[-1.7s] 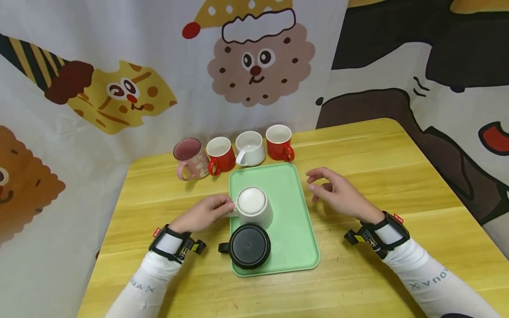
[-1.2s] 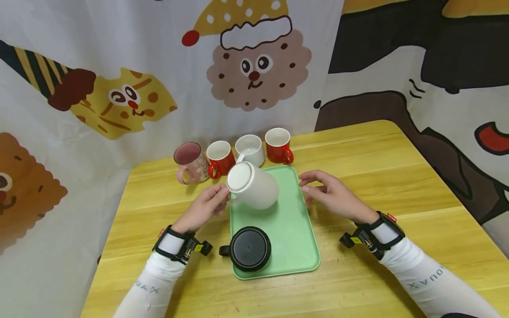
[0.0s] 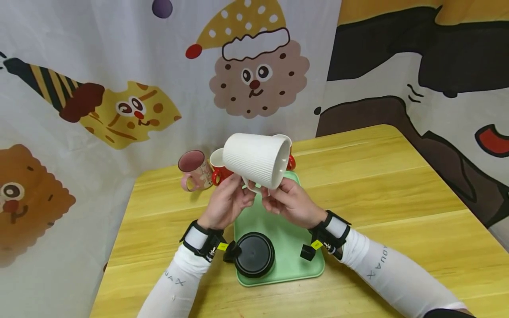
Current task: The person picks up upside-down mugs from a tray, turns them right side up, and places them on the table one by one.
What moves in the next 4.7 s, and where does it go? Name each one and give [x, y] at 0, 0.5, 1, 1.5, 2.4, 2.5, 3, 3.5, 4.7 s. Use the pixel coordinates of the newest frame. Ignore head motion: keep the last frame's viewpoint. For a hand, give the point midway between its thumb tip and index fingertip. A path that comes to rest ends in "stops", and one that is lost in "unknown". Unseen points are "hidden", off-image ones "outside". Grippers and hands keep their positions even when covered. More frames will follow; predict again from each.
large white ribbed mug: [257, 161] [292, 140] [326, 121] [316, 135] [310, 145] stops
black mug: [254, 254] [254, 254] [254, 254] [254, 254] [254, 254] [254, 254] [254, 254] [254, 254] [246, 228]
left hand: [246, 177] [240, 183] [220, 189] [212, 200] [212, 213] [213, 214] [224, 226] [232, 251] [225, 241]
right hand: [269, 190] [302, 168] [329, 148] [333, 148] [328, 151] [328, 152] [334, 148] [336, 157] [318, 183]

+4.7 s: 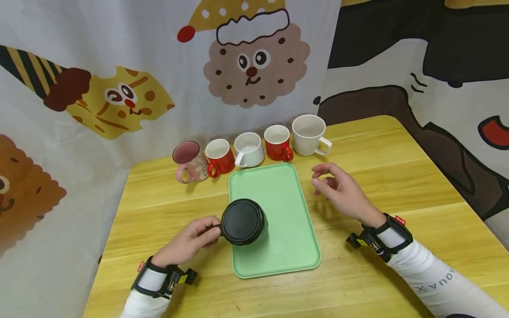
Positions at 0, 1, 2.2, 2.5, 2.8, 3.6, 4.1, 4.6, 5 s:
black mug: [243, 222] [258, 162] [263, 160] [285, 138] [307, 117] [352, 109] [351, 120] [342, 131] [340, 133]
left hand: [221, 236] [238, 186] [255, 184] [241, 177] [222, 174] [216, 179] [217, 181] stops
right hand: [317, 176] [268, 192] [273, 193] [292, 172] [317, 147] [363, 127] [362, 133] [354, 140] [352, 142]

